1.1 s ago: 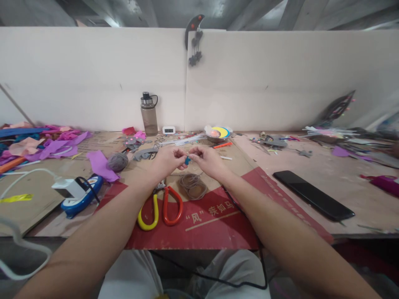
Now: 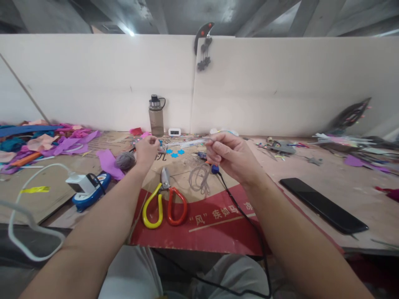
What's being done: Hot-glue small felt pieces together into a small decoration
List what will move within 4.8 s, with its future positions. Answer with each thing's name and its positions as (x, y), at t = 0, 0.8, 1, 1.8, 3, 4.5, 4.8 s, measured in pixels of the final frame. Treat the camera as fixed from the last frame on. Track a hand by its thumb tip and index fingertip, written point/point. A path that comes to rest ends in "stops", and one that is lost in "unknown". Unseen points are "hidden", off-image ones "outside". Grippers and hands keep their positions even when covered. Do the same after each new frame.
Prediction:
small blue felt star: (160, 144) (188, 147) (184, 152) (194, 158) (172, 137) (177, 143) (178, 143)
blue hot glue gun: (209, 162) hidden hidden hidden (210, 156) (200, 144) (200, 144)
loose length of grey yarn: (199, 179) (199, 195) (199, 195) (197, 194) (195, 196) stops
left hand: (158, 141)/(159, 142) (183, 145)/(185, 145) (189, 151)/(191, 150) (194, 156)/(195, 157) (169, 135)/(168, 136) (176, 141)/(175, 143) (177, 141)/(176, 143)
right hand: (213, 144)/(208, 144) (190, 154)/(195, 150) (191, 154)/(195, 147) (196, 152)/(197, 154) (213, 162)/(212, 163) (197, 153)/(195, 143) (197, 153)/(195, 144)

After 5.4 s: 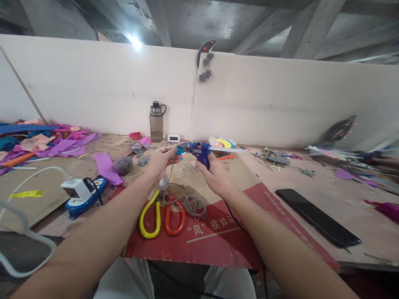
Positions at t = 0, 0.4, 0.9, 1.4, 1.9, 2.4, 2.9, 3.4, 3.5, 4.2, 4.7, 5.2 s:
small blue felt star: (180, 150) (179, 150) (179, 150) (179, 150) (178, 151) (176, 150) (184, 154) (191, 157) (191, 158) (195, 163) stops
blue hot glue gun: (201, 152) (201, 152) (200, 151) (200, 152) (200, 152) (209, 149) (211, 166) (222, 169) (222, 169) hidden hidden hidden
left hand: (178, 148)/(177, 150) (178, 147)/(177, 150) (178, 147)/(176, 149) (177, 147)/(176, 150) (178, 148)/(176, 150) (174, 147)/(172, 150) (183, 154)/(183, 154) (189, 159)/(190, 155) (190, 160)/(191, 157) (193, 164)/(196, 163) (193, 164)/(194, 165) (193, 159)/(190, 161)
right hand: (198, 161)/(197, 151) (198, 161)/(197, 150) (198, 162)/(197, 151) (198, 162)/(196, 153) (197, 163)/(196, 155) (204, 158)/(203, 156) (211, 161)/(216, 167) (193, 162)/(197, 156) (196, 160)/(196, 157) (199, 156)/(198, 161) (198, 158)/(198, 164) (195, 159)/(198, 165)

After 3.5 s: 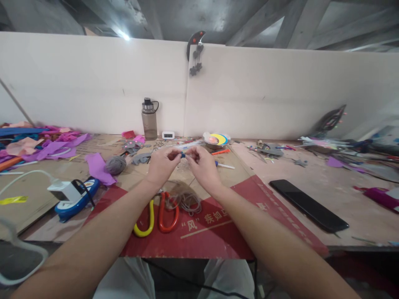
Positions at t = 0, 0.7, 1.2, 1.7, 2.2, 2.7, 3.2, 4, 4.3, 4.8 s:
small blue felt star: (183, 155) (188, 160) (187, 161) (185, 160) (186, 159) (189, 160) (189, 162) (186, 160) stops
left hand: (182, 157)/(183, 153) (185, 161)/(188, 160) (185, 161)/(187, 161) (184, 156)/(182, 158) (186, 155)/(184, 156) (188, 156)/(189, 158) (187, 156)/(187, 160) stops
right hand: (188, 157)/(188, 154) (191, 152)/(190, 157) (190, 154)/(190, 160) (187, 155)/(191, 162) (188, 154)/(192, 159) (190, 154)/(193, 159) (189, 156)/(192, 160) stops

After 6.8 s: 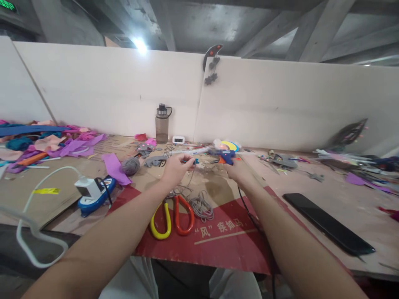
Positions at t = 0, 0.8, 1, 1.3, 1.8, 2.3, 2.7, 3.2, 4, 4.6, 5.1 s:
small blue felt star: (196, 161) (194, 166) (187, 159) (190, 162) (183, 155) (185, 154) (185, 153) (185, 154) (187, 154) (188, 155) (196, 161)
blue hot glue gun: (226, 156) (224, 150) (221, 149) (219, 150) (214, 151) (210, 154) (209, 154) (209, 155) (209, 155) (215, 152) hidden
left hand: (196, 159)/(195, 161) (196, 162)/(194, 166) (188, 156)/(187, 158) (190, 157)/(188, 160) (182, 151)/(181, 153) (184, 151)/(183, 153) (185, 151)/(183, 153) (185, 151)/(184, 153) (186, 151)/(183, 153) (188, 151)/(186, 153) (196, 159)/(196, 160)
right hand: (223, 165)/(223, 163) (218, 155)/(219, 153) (215, 157)/(215, 153) (215, 158)/(214, 155) (210, 161)/(210, 152) (207, 164)/(207, 150) (207, 164)/(206, 153) (208, 164)/(206, 153) (208, 164)/(207, 152) (213, 160)/(212, 150) unknown

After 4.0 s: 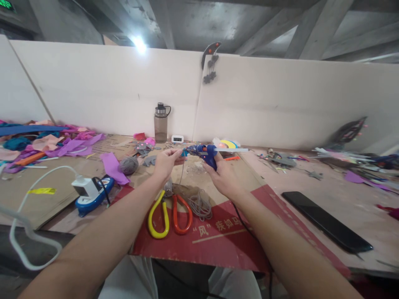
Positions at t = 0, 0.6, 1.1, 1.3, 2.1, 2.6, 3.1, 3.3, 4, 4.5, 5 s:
small blue felt star: (185, 153) (186, 154) (194, 160) (197, 160) (196, 159) (197, 160) (200, 165) (200, 166) (202, 167) (200, 170) (195, 168)
left hand: (184, 150)/(182, 152) (186, 151)/(184, 152) (194, 158)/(194, 159) (195, 159)/(196, 161) (196, 157)/(195, 158) (199, 158)/(196, 161) (202, 161)/(199, 165) (201, 163)/(198, 166) (201, 164)/(199, 167) (203, 166)/(203, 169) (195, 163)/(195, 166)

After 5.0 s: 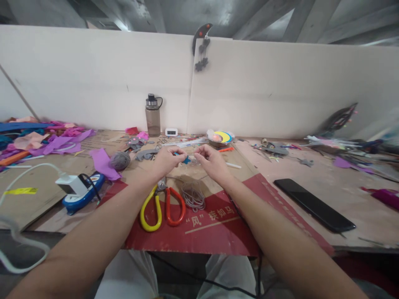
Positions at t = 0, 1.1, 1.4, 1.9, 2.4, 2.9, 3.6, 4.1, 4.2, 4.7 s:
small blue felt star: (186, 160) (157, 136) (181, 148) (188, 153) (192, 156) (190, 153) (168, 140) (168, 140) (169, 141) (173, 143)
blue hot glue gun: hidden hidden hidden hidden hidden hidden (210, 161) (213, 150) (217, 137) (205, 139)
left hand: (187, 156)/(186, 159) (155, 134)/(153, 136) (180, 143)/(179, 145) (189, 154)/(190, 154) (192, 155)/(193, 153) (189, 152)/(190, 151) (166, 138)/(164, 139) (164, 138)/(163, 140) (165, 139)/(165, 141) (171, 141)/(169, 143)
right hand: (196, 154)/(196, 156) (198, 157)/(195, 169) (197, 151)/(195, 149) (192, 154)/(197, 152) (195, 152)/(195, 153) (193, 154)/(194, 150) (209, 155)/(218, 159) (212, 156)/(214, 156) (212, 151)/(214, 145) (200, 149)/(199, 143)

